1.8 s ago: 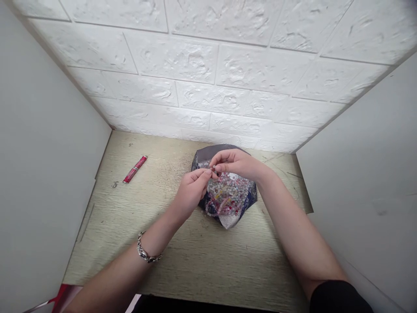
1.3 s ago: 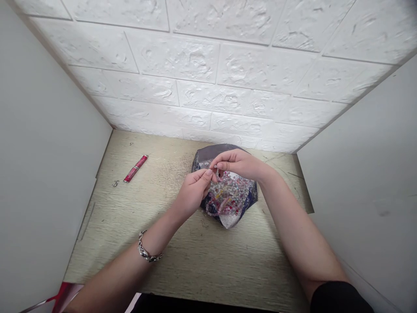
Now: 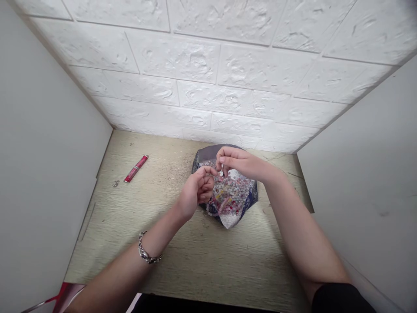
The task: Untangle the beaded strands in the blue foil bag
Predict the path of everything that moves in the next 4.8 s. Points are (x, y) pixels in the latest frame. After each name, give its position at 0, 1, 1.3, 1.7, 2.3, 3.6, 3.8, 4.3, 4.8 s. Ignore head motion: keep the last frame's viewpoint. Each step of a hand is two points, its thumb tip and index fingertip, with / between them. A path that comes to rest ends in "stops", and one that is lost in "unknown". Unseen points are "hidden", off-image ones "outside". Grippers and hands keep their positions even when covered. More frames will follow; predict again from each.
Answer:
left hand: (208, 173)/(214, 177) (212, 179)/(213, 173) (201, 168)/(211, 157) (201, 168)/(213, 157) (214, 181)/(212, 167) (215, 180)/(210, 186) stops
right hand: (218, 159)/(220, 165) (219, 166)/(219, 168) (216, 168)/(215, 170) (211, 170)/(211, 171) (215, 167)/(215, 170) (222, 177)/(219, 177) stops

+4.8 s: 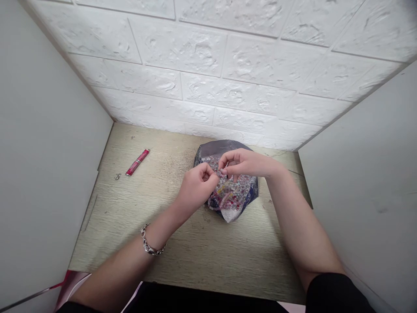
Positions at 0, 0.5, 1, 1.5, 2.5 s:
left hand: (216, 176)/(212, 182) (216, 175)/(212, 181) (218, 175)/(212, 182) (218, 175)/(214, 182) (222, 169)/(229, 176)
right hand: (224, 174)/(220, 173) (223, 174)/(220, 173) (223, 175)/(219, 174) (223, 176)/(218, 177) (230, 161)/(236, 169)

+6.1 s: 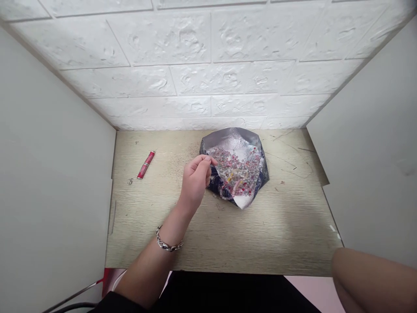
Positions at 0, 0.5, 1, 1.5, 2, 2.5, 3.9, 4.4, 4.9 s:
pastel beaded strand: (223, 183) (224, 182) (225, 183) (233, 186) (235, 187) (233, 187) (234, 186) (232, 186) (231, 186)
left hand: (211, 159)/(215, 166) (213, 159)/(218, 166) (213, 159)/(218, 167) (229, 175)/(229, 179) (234, 181)/(230, 187) (232, 180)/(228, 187) (231, 180)/(228, 185) (231, 176)/(229, 183) (227, 170)/(228, 175)

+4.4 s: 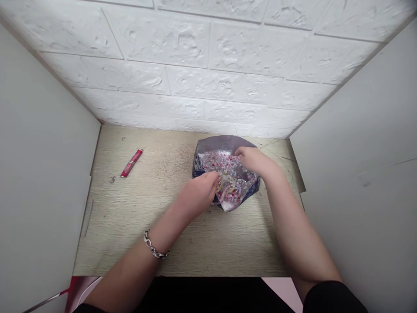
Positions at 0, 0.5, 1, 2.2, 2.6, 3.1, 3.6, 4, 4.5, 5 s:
pastel beaded strand: (220, 190) (218, 190) (215, 191) (217, 190) (218, 193) (221, 195) (222, 195) (223, 194) (226, 195) (222, 192)
left hand: (219, 180)/(216, 186) (216, 174)/(216, 179) (211, 167)/(215, 172) (216, 173)/(208, 175) (213, 175)/(211, 175) (217, 182)/(215, 182) (218, 185)/(217, 187) (218, 184)/(218, 188) (221, 187)/(221, 192) (224, 179)/(221, 173)
right hand: (242, 157)/(234, 158) (239, 163)/(231, 164) (234, 163)/(233, 164) (225, 162)/(223, 163) (233, 155)/(234, 157) (234, 157)/(234, 157) (235, 158)/(233, 159) (235, 157)/(235, 158) (238, 155)/(238, 155) (229, 162)/(228, 162)

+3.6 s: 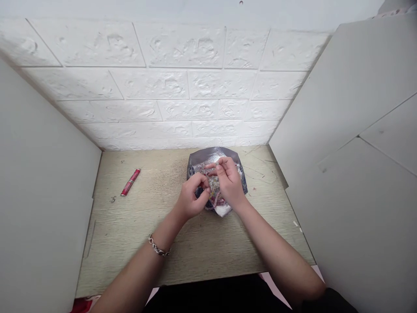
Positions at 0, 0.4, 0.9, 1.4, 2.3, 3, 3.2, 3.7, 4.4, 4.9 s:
left hand: (208, 189)/(207, 191) (208, 189)/(208, 192) (211, 191)/(211, 195) (213, 184)/(211, 180) (205, 176)/(204, 177) (204, 176)/(204, 178) (205, 177)/(206, 178) (206, 177)/(208, 178) (206, 176)/(207, 178) (200, 175)/(200, 183)
right hand: (218, 164)/(218, 165) (219, 164)/(219, 164) (221, 162)/(223, 162) (214, 168)/(214, 169) (212, 175)/(210, 178) (210, 177)/(208, 178) stops

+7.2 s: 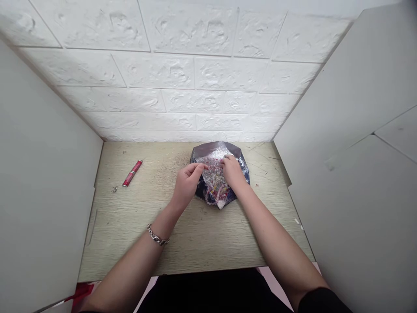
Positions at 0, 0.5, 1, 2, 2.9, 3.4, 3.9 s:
right hand: (226, 166)/(219, 165) (221, 164)/(218, 166) (221, 167)/(218, 167) (224, 164)/(217, 163) (218, 156)/(216, 157) (213, 163)/(214, 164) (209, 165)/(210, 166)

